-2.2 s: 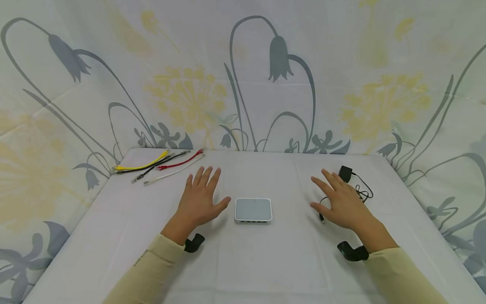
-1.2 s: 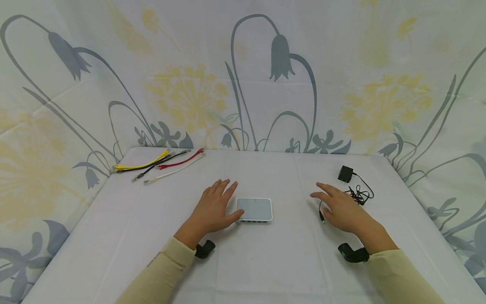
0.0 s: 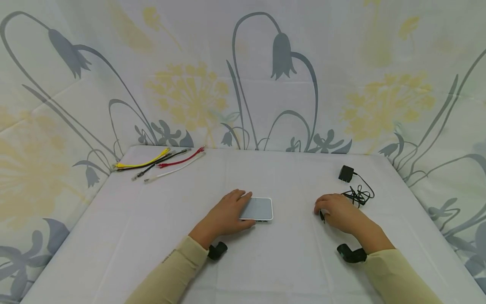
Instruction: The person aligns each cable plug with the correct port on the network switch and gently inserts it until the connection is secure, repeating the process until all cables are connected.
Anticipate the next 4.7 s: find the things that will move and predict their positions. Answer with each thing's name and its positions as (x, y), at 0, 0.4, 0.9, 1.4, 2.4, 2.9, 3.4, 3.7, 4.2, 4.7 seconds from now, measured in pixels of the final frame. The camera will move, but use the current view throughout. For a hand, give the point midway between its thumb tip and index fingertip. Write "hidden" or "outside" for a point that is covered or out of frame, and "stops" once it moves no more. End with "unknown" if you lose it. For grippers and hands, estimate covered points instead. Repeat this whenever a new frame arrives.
black power adapter with cord: (357, 195) (357, 195) (355, 196) (348, 197) (341, 198) (340, 200) stops
right hand: (322, 214) (317, 214) (308, 209) (294, 206) (285, 205) (282, 204) stops

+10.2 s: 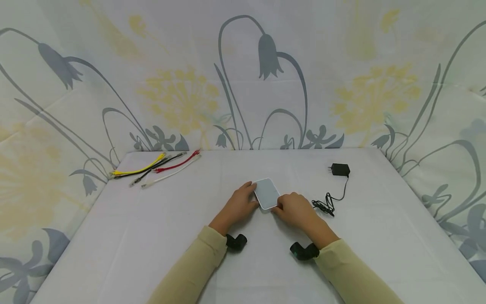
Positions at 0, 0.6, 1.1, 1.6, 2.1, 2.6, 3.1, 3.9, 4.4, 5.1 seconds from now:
white and grey network switch: (267, 194) (274, 193) (280, 188) (280, 187) (281, 187) (281, 187) hidden hidden hidden hidden
left hand: (259, 192) (269, 188) (277, 191) (275, 189) (274, 189) (259, 183) (242, 177) (220, 170) (209, 168) (196, 169)
right hand: (278, 211) (271, 199) (276, 193) stops

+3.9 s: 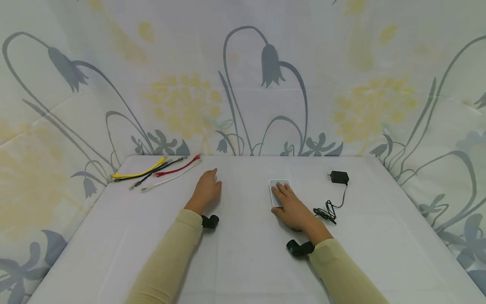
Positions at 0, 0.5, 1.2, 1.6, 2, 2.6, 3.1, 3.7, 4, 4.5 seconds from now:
white ethernet cable: (172, 178) (172, 178) (173, 180) (173, 180) (173, 184) (181, 185) (185, 186) (191, 192) (194, 193) (200, 196)
left hand: (220, 175) (210, 173) (197, 173) (197, 173) (199, 176) (208, 178) (210, 179) (218, 183) (221, 185) (227, 188)

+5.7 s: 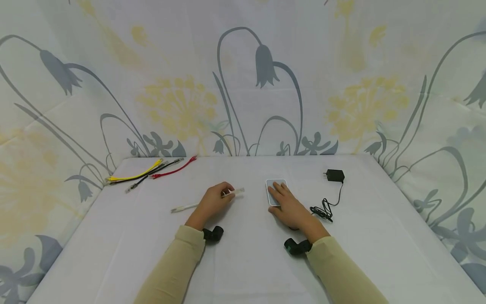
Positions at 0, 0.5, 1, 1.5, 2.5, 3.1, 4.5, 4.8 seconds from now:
white ethernet cable: (207, 202) (212, 203) (215, 204) (219, 207) (223, 208) stops
left hand: (237, 192) (242, 195) (245, 199) (249, 202) (253, 203) stops

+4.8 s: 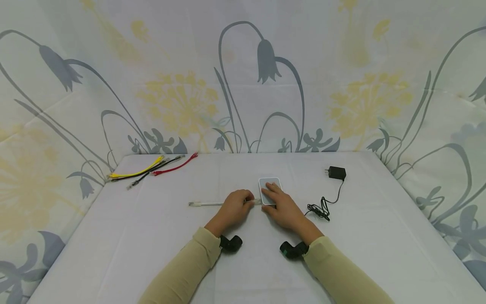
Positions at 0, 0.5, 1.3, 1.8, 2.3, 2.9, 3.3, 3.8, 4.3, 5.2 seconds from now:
left hand: (257, 201) (257, 201) (257, 200) (250, 196) (239, 189) (222, 176) (211, 168) (201, 166) (198, 167) (198, 169)

